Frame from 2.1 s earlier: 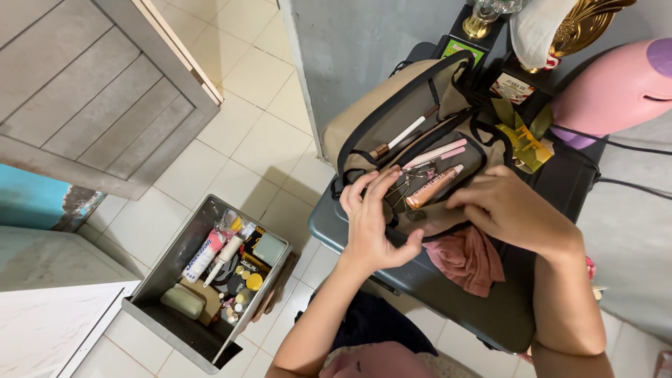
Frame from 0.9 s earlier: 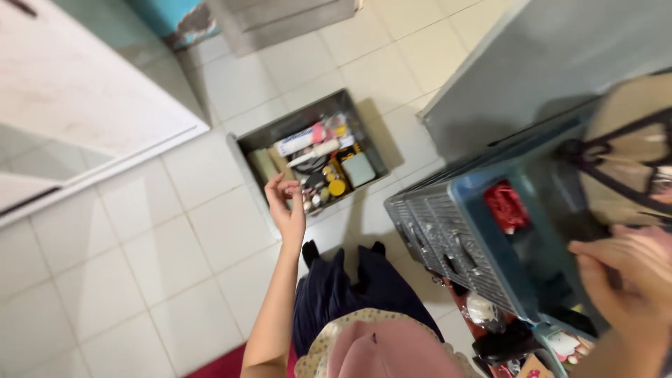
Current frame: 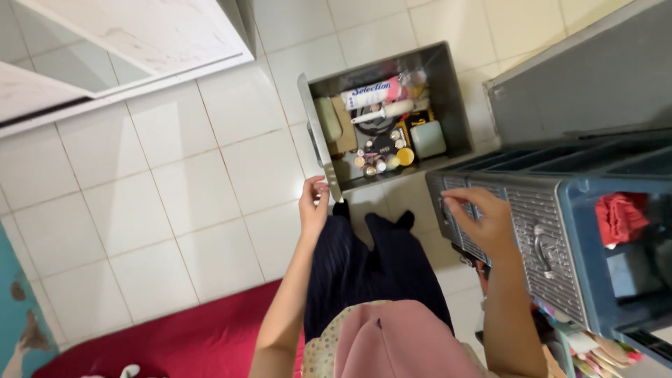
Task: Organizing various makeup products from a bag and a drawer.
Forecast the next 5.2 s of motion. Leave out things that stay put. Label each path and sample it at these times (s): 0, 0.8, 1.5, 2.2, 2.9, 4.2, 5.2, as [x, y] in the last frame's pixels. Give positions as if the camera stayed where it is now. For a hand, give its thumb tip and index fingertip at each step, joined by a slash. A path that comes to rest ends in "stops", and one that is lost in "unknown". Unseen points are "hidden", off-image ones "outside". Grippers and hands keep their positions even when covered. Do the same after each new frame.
left hand: [326, 190]/[324, 180] [361, 169]/[364, 163] [363, 159]/[366, 156] [367, 156]/[370, 159] [366, 154]/[369, 158] [367, 162]/[366, 161] outside
right hand: [448, 200]/[445, 195] [444, 160]/[444, 151] [424, 142]/[417, 132] [395, 144]/[393, 145] [411, 130]/[402, 133] [443, 153]/[435, 151] outside

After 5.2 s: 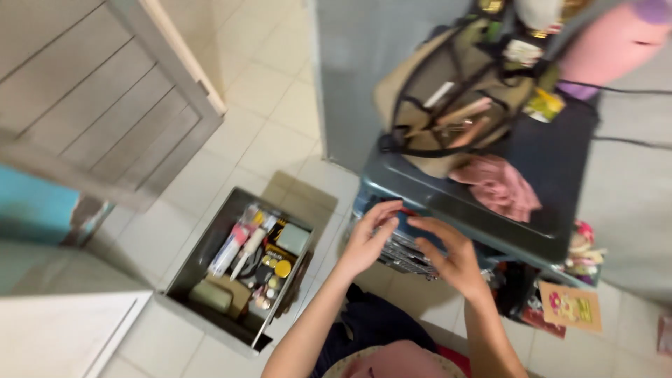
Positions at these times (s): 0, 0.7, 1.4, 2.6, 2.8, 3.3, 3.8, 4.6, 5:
pink cloth: [498, 186] [528, 196] [444, 228] [440, 268] [517, 239] [507, 200] [578, 142] [521, 194] [375, 246]
left hand: [395, 221]/[401, 203] [502, 192]/[529, 159] [441, 237]/[442, 209] [395, 285]/[388, 260] [382, 276]/[378, 253] [473, 228]/[473, 208] [518, 209]/[518, 186] [483, 227]/[479, 183] [345, 277]/[332, 254]
right hand: [413, 242]/[411, 223] [508, 211]/[540, 168] [449, 235]/[442, 216] [454, 270]/[468, 254] [508, 235]/[527, 234] [492, 214]/[497, 201] [557, 153]/[560, 141] [502, 215]/[508, 193] [384, 232]/[376, 222]

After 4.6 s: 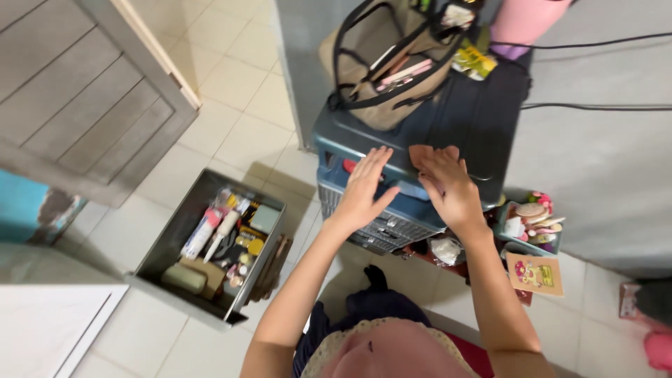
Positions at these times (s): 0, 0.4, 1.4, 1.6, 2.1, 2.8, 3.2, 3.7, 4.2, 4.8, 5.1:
pink cloth: [430, 156] [308, 217] [231, 291] [236, 284] [236, 274] [285, 184] [280, 175] [260, 167] [211, 148] [274, 173] [287, 176]
left hand: [400, 190]/[392, 149] [286, 251]/[275, 231] [227, 306]/[206, 294] [225, 298]/[206, 287] [219, 277]/[195, 276] [226, 278]/[195, 279] [228, 280]/[196, 282] [231, 278]/[196, 282] [226, 277]/[194, 281] [231, 276]/[198, 284] [215, 276]/[193, 290]
right hand: [418, 179]/[421, 158] [315, 203]/[308, 195] [242, 302]/[229, 294] [244, 287]/[232, 283] [243, 277]/[233, 275] [293, 191]/[283, 182] [285, 184]/[279, 173] [266, 170]/[255, 163] [217, 150]/[206, 147] [280, 179]/[271, 171] [294, 184]/[285, 176]

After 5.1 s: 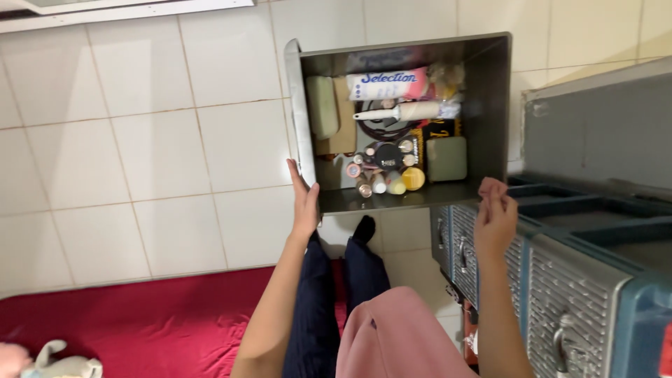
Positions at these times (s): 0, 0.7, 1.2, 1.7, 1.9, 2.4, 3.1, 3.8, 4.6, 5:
pink cloth: [491, 189] [354, 199] [328, 209] [322, 163] [315, 162] [305, 129] [274, 73] [317, 52] [434, 24] [443, 60]
left hand: [317, 182]/[287, 160] [302, 198]/[310, 175] [313, 193]/[303, 168] [325, 171]/[315, 145] [324, 174]/[312, 149] [313, 144]/[299, 115] [282, 85]/[268, 56] [325, 69]/[323, 48] [432, 65]/[444, 35] [436, 93]/[451, 69]
right hand: [482, 203]/[492, 187] [360, 218]/[360, 201] [350, 226]/[346, 207] [348, 229]/[339, 207] [349, 231]/[336, 203] [342, 214]/[337, 189] [454, 90]/[475, 42] [436, 116]/[456, 80] [423, 135]/[457, 97] [419, 168]/[460, 141]

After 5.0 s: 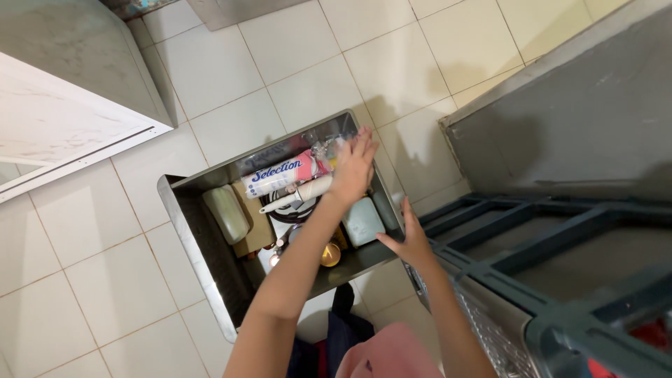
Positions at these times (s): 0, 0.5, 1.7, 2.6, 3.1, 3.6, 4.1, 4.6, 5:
pink cloth: [366, 136] [414, 241] [277, 292] [249, 280] [223, 295] [246, 273] [253, 293] [269, 276] [250, 255]
left hand: [370, 165]/[376, 142] [408, 251]/[422, 236] [259, 286]/[254, 266] [246, 296]/[256, 275] [210, 293]/[216, 273] [244, 276]/[246, 263] [243, 285]/[254, 277] [227, 283]/[239, 265] [228, 299]/[252, 278]
right hand: [376, 236]/[408, 198] [423, 252]/[429, 234] [282, 304]/[276, 282] [253, 293]/[243, 275] [245, 294]/[238, 274] [257, 288]/[250, 265] [264, 289]/[256, 264] [272, 292]/[266, 270] [259, 275]/[244, 256]

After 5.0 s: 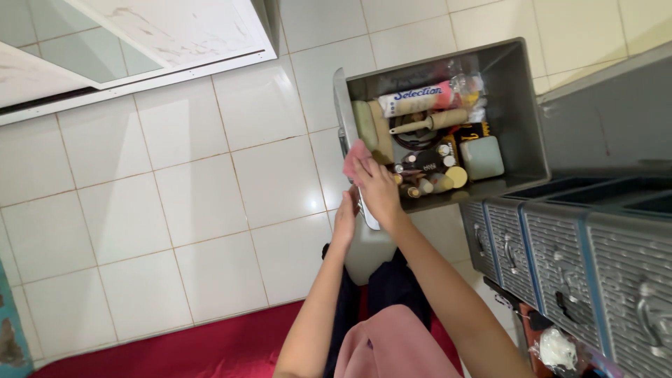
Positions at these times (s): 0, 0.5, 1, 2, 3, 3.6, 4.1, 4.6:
pink cloth: [357, 162] [354, 224] [380, 248] [445, 261] [448, 279] [449, 334] [465, 341] [447, 322]
left hand: [344, 186]/[356, 181] [317, 187]/[325, 187] [368, 248]/[371, 236] [397, 247]/[418, 244] [430, 294]/[430, 262] [465, 276]/[480, 286] [472, 282]/[482, 288] [444, 264]/[452, 267]
right hand: [359, 183]/[353, 160] [357, 243]/[351, 228] [374, 271]/[390, 244] [486, 264]/[498, 229] [498, 248]/[512, 231] [473, 296]/[512, 296] [470, 305]/[495, 305] [460, 311]/[479, 318]

